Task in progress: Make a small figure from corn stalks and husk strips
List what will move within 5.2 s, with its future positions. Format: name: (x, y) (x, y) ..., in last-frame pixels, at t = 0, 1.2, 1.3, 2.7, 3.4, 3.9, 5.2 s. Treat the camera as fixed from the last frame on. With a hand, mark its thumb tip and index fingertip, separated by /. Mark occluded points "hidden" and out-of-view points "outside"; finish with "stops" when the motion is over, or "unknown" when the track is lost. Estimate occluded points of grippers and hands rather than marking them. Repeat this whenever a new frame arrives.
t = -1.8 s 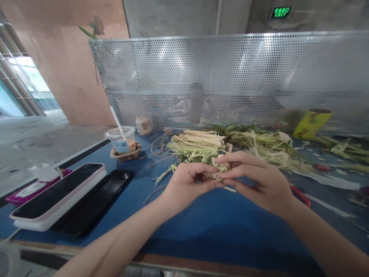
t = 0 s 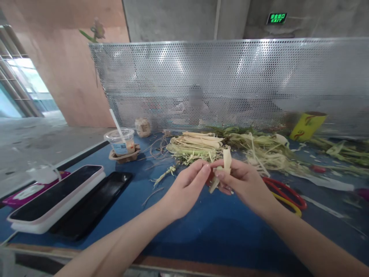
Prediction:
knotted corn husk figure: (221, 171) (219, 170) (219, 170) (215, 168) (218, 178) (208, 172) (213, 176)
left hand: (213, 167)/(213, 179) (208, 166)/(208, 173) (207, 166)/(207, 172) (215, 170)/(207, 165) (223, 181)/(219, 188) (220, 179)/(217, 177) (216, 187)/(194, 149)
right hand: (216, 171)/(209, 167) (217, 168)/(215, 168) (218, 168)/(215, 168) (219, 164)/(212, 168) (222, 163)/(225, 166) (214, 182)/(221, 186) (213, 190)/(206, 179)

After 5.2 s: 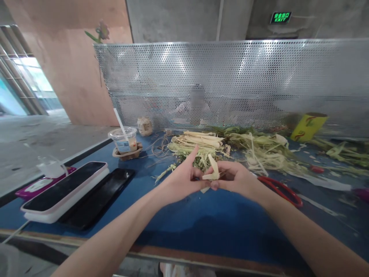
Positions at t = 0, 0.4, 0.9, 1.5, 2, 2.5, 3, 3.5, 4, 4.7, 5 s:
knotted corn husk figure: (212, 173) (216, 169) (218, 166) (214, 170) (214, 168) (216, 171) (219, 167) (212, 168) (210, 168) (205, 168) (209, 166)
left hand: (213, 184)/(194, 147) (213, 180)/(194, 148) (213, 177)/(207, 156) (207, 166)/(201, 182) (213, 174)/(208, 182) (218, 184)/(209, 193) (217, 182)/(205, 176) (215, 177)/(213, 166) (214, 171)/(211, 169) (212, 170)/(209, 170) (211, 166)/(215, 172)
right hand: (211, 186)/(205, 176) (210, 176)/(212, 170) (211, 169)/(212, 165) (212, 170)/(213, 173) (212, 173)/(208, 168) (213, 170)/(213, 169) (221, 162)/(220, 163) (222, 160)/(224, 165) (227, 162)/(229, 164) (224, 166)/(226, 172) (223, 158)/(227, 164)

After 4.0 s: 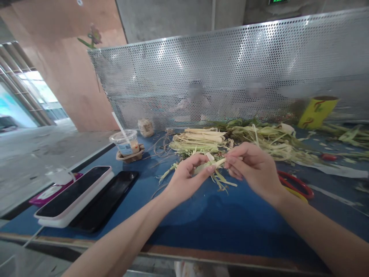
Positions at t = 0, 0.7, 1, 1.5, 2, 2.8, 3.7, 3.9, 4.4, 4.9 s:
knotted corn husk figure: (211, 165) (206, 165) (210, 163) (214, 161) (216, 168) (219, 168) (220, 172) (210, 164) (208, 169) (209, 169)
left hand: (215, 167)/(213, 165) (213, 167)/(211, 166) (212, 162)/(217, 168) (211, 165)/(219, 156) (206, 171)/(207, 173) (212, 180)/(214, 185) (210, 170)/(211, 187) (203, 159)/(203, 176) (216, 175)/(211, 170) (215, 176)/(212, 173)
right hand: (228, 157)/(230, 159) (225, 162)/(228, 167) (224, 153)/(229, 159) (218, 157)/(210, 159) (211, 174)/(212, 170) (215, 169)/(218, 166) (217, 170)/(221, 174) (215, 168)/(212, 167) (218, 172)/(215, 173) (221, 173)/(223, 180)

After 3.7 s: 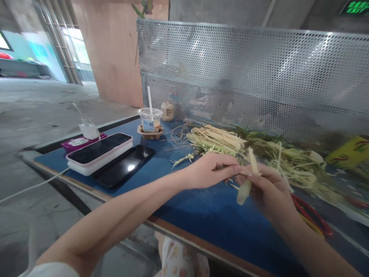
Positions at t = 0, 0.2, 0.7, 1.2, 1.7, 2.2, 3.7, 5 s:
knotted corn husk figure: (249, 174) (240, 163) (231, 168) (232, 169) (234, 169) (242, 173) (242, 171) (235, 167)
left hand: (243, 169)/(237, 185) (236, 156)/(230, 173) (244, 176)/(235, 170) (241, 177)/(236, 173) (242, 183)/(236, 179) (245, 175)/(243, 181) (238, 181)/(236, 164) (242, 176)/(235, 171)
right hand: (244, 172)/(245, 177) (244, 169)/(237, 167) (241, 174)/(236, 175) (245, 176)/(244, 183) (253, 178)/(248, 183) (244, 163)/(242, 171) (238, 172)/(238, 175) (235, 172)/(238, 179)

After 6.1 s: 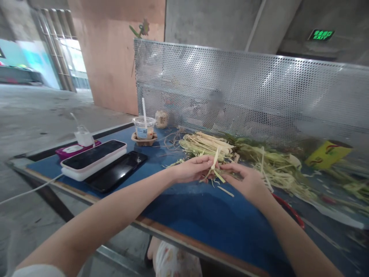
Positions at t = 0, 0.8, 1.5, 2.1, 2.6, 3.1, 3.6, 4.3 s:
knotted corn husk figure: (214, 168) (218, 167) (214, 168) (221, 168) (220, 167) (215, 161) stops
left hand: (216, 164)/(216, 169) (218, 173)/(211, 156) (219, 172)/(216, 172) (220, 174)/(220, 154) (220, 176)/(226, 163) (214, 162)/(219, 156) (215, 154)/(216, 156) (212, 154)/(212, 155)
right hand: (220, 173)/(218, 171) (224, 169)/(224, 173) (223, 175)/(221, 180) (224, 170)/(221, 167) (221, 169)/(219, 167) (214, 162)/(209, 164) (216, 166)/(214, 168) (212, 171)/(211, 174)

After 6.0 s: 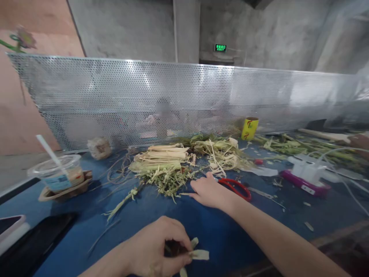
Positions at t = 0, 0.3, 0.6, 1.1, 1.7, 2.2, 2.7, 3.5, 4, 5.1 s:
knotted corn husk figure: (188, 255) (186, 253) (188, 252) (188, 254) (186, 253) (177, 223) stops
thin short husk sliver: (187, 194) (195, 190) hidden hidden hidden hidden hidden hidden hidden hidden
wide pale corn husk strip: hidden hidden hidden hidden (212, 154) (185, 174) (172, 191) (163, 191) (156, 187) hidden
left hand: (188, 260)/(193, 263) (188, 257)/(191, 258) (189, 257)/(193, 257) (189, 260)/(192, 258) (188, 257)/(192, 256) (174, 202)/(176, 192) (169, 198)/(168, 191) (160, 194)/(162, 187) (158, 194)/(156, 167) (162, 195)/(170, 175)
right hand: (190, 194)/(194, 193) (202, 192)/(206, 199) (216, 165)/(217, 161) (211, 160)/(211, 156) (213, 152)/(217, 156) (193, 174)/(194, 177) (182, 187)/(177, 193) (174, 189)/(175, 193) (159, 195)/(156, 195) (170, 199)/(163, 199)

